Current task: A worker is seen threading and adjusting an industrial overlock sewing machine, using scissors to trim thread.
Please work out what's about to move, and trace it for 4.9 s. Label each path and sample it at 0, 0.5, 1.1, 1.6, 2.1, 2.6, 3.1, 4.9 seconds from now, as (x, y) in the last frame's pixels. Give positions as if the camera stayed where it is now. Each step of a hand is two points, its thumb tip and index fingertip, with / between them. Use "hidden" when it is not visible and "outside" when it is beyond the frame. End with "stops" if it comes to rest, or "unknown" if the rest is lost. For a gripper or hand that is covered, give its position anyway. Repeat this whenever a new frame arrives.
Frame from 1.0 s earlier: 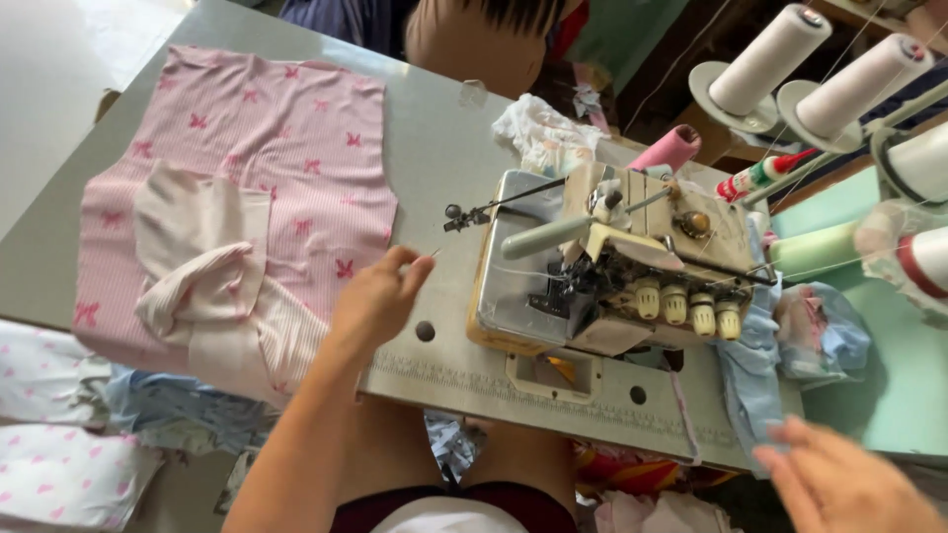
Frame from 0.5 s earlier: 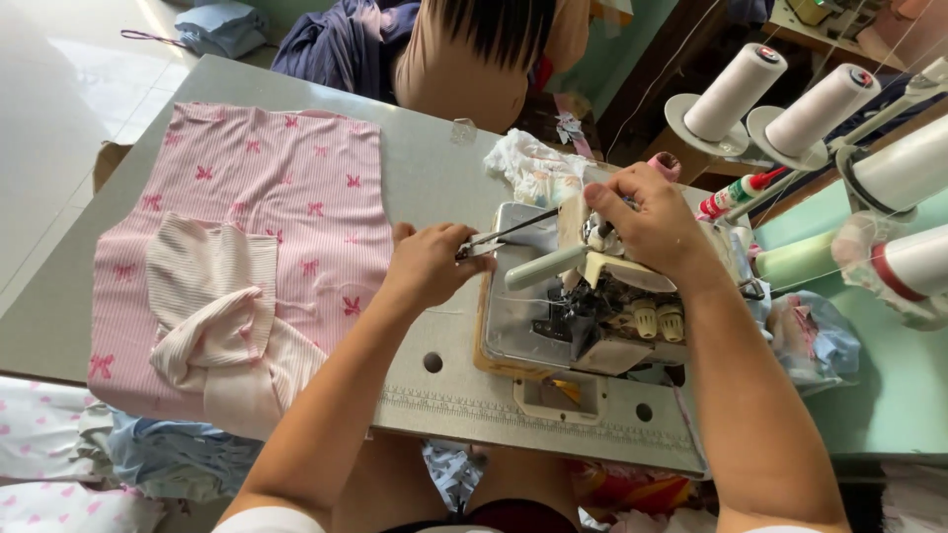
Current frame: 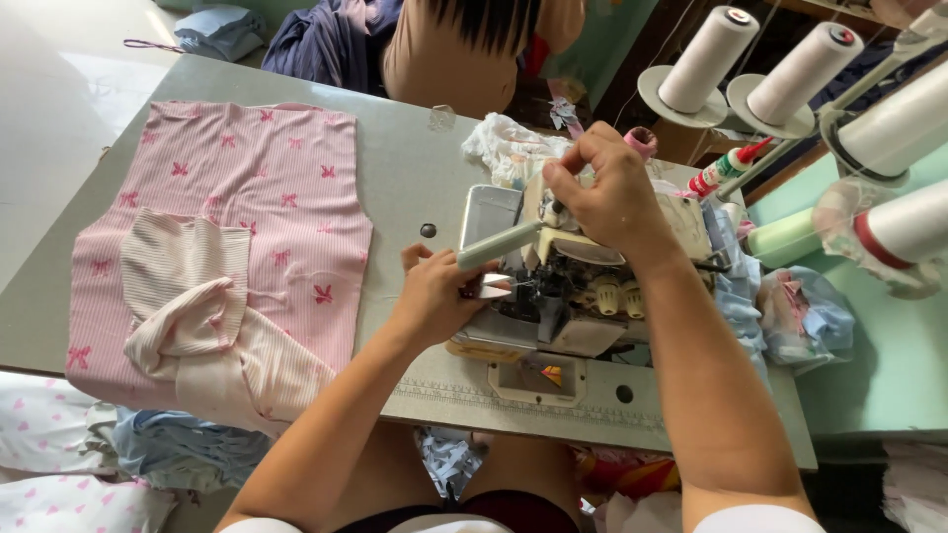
small metal thread snips: (490, 286) (510, 303) (507, 315) hidden hidden hidden hidden hidden
cream ribbed fabric piece: (204, 318) (204, 318) (204, 318) (204, 318) (204, 318) (204, 318) (204, 318) (193, 303)
left hand: (487, 304)/(491, 270) (494, 311)/(517, 270) (492, 297)/(495, 297) (491, 292)/(515, 282) (483, 346)/(481, 309) (455, 325)/(458, 288) (462, 474)/(502, 383) (167, 219)/(183, 221)
right hand: (551, 174)/(563, 179) (553, 175)/(564, 182) (553, 177)/(569, 183) (562, 161)/(564, 179) (672, 371)/(684, 364) (560, 416)/(559, 423) (576, 490)/(569, 476) (551, 363)/(577, 339)

